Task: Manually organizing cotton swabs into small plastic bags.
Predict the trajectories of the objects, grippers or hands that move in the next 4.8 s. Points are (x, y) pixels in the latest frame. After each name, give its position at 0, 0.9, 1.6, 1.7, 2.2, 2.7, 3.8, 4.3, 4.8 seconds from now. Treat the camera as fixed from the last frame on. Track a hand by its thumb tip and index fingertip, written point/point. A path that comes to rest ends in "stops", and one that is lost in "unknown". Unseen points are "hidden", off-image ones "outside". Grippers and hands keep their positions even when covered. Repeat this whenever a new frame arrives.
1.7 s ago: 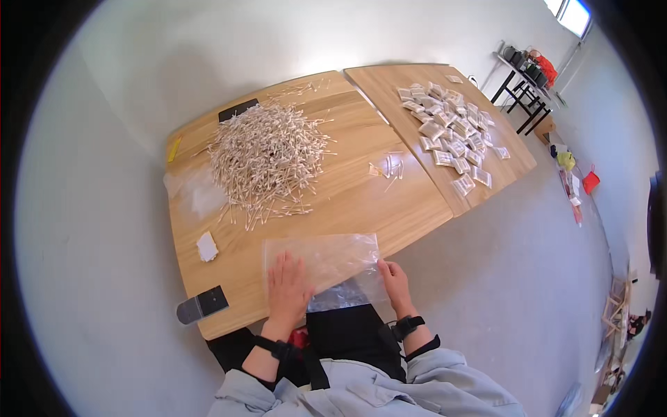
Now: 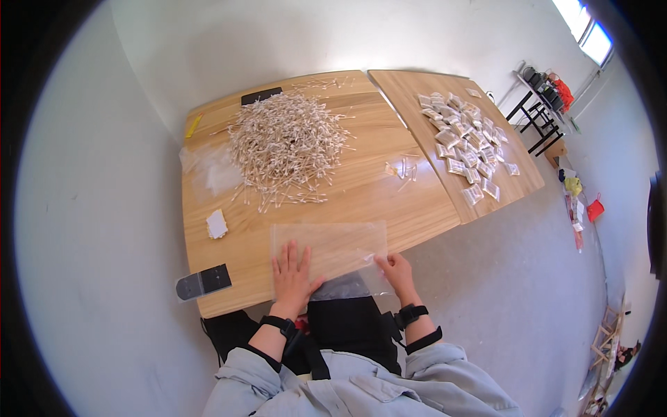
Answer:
large clear plastic bag: (329, 261) (325, 260) (318, 256) (319, 258) (393, 238) (463, 168) (449, 166) stops
left hand: (323, 279)/(308, 247) (352, 311)/(337, 265) (309, 276)/(320, 269) (314, 280)/(320, 271) (273, 285)/(279, 280) (264, 285)/(270, 281) (272, 294)/(275, 307) (261, 299)/(261, 309) (249, 286)/(223, 270)
right hand: (382, 257)/(383, 260) (371, 271)/(371, 271) (333, 269)/(314, 272) (331, 272)/(317, 271) (398, 250)/(399, 239) (461, 177)/(463, 172) (440, 205)/(435, 205) (346, 245)/(340, 243) (247, 247)/(239, 230)

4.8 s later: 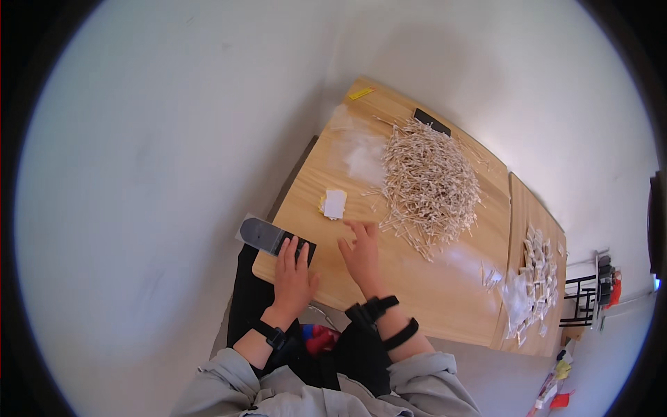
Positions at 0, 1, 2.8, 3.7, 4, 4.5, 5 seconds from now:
stack of yellow labels with white backs: (335, 203) (335, 204) (363, 194) (329, 200) stops
left hand: (314, 276)/(305, 246) (319, 277)/(314, 250) (321, 275)/(316, 252) (319, 276)/(315, 252) (319, 277)/(314, 253) (319, 276)/(315, 254) (325, 278)/(321, 251)
right hand: (341, 243)/(347, 224) (333, 218)/(343, 202) (363, 204)/(365, 201) (351, 214)/(352, 203) (353, 201)/(359, 185) (365, 208)/(373, 193) (401, 258)/(413, 243)

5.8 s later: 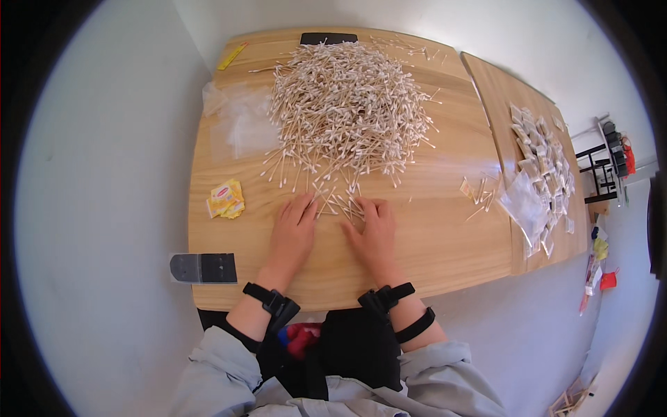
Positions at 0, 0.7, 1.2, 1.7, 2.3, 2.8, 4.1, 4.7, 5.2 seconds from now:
small bunch of cotton swabs: (338, 205) (328, 235) (310, 239) (320, 223) (317, 225) (321, 233) (315, 237) (320, 238) (319, 241)
left hand: (312, 222)/(316, 202) (321, 257)/(322, 226) (333, 272)/(308, 230) (335, 255)/(310, 199) (332, 265)/(310, 207) (334, 272)/(313, 212) (327, 261)/(300, 214) (335, 273)/(307, 215) (343, 275)/(308, 218)
right hand: (349, 219)/(362, 199) (354, 216)/(354, 203) (327, 230)/(322, 222) (348, 221)/(346, 207) (345, 223)/(345, 205) (348, 221)/(347, 205) (363, 219)/(360, 202) (364, 214)/(356, 197) (338, 220)/(338, 210)

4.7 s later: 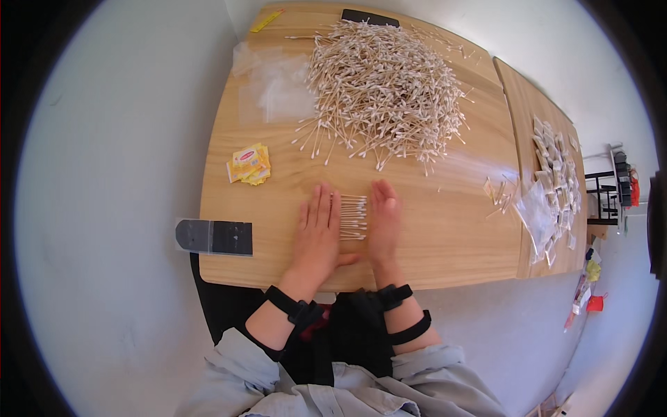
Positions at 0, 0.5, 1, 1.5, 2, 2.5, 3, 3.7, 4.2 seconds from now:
small bunch of cotton swabs: (344, 217) (342, 220) (343, 220) (342, 227) (340, 226) (341, 228) (338, 231) (333, 236) (255, 241)
right hand: (393, 198)/(383, 180) (363, 200)/(365, 190) (360, 198)/(362, 193) (363, 204)/(365, 199) (372, 204)/(365, 190) (355, 209)/(357, 202) (360, 210)/(366, 196) (362, 216)/(353, 199) (276, 220)/(274, 203)

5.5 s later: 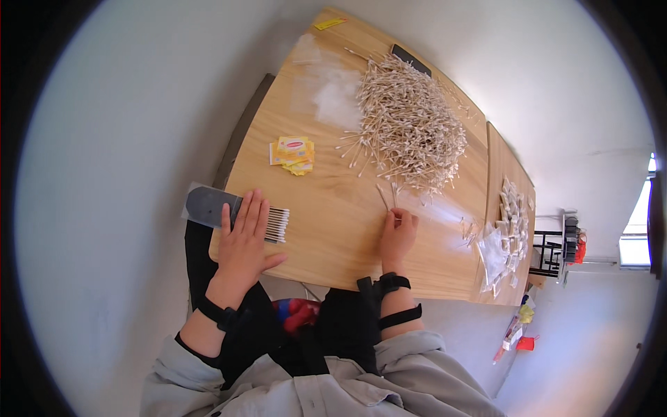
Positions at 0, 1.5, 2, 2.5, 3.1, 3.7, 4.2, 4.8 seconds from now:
small bunch of cotton swabs: (270, 223) (273, 222) (269, 223) (263, 221) (254, 219) (247, 216) (234, 214) (236, 213)
left hand: (281, 259)/(264, 200) (283, 255)/(263, 200) (281, 254)/(263, 201) (277, 253)/(259, 199) (233, 225)/(225, 216) (229, 217)/(225, 217) (198, 189)/(187, 187) (215, 194)/(218, 193)
right hand: (390, 213)/(393, 211) (296, 209)/(295, 192) (288, 202)/(284, 186) (272, 202)/(279, 176) (273, 200)/(273, 176) (257, 197)/(262, 173) (253, 194)/(254, 171) (256, 192)/(256, 169)

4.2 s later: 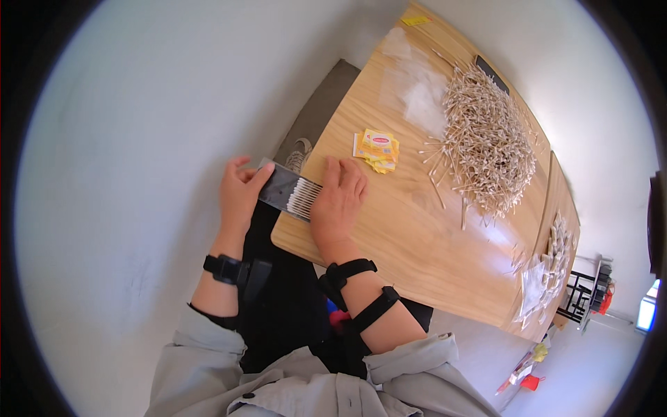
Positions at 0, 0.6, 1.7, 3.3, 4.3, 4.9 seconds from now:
single yellow label card: hidden hidden (386, 142) (334, 204) (303, 200) (295, 197)
left hand: (268, 166)/(255, 160) (287, 174)/(288, 173) (261, 168)/(281, 168) (283, 176)/(286, 174) (284, 175)/(289, 174) (279, 174)/(283, 174)
right hand: (328, 182)/(332, 159) (331, 181)/(336, 157) (391, 156)/(414, 146) (339, 213)/(349, 202) (322, 201)/(334, 188) (333, 197)/(341, 177)

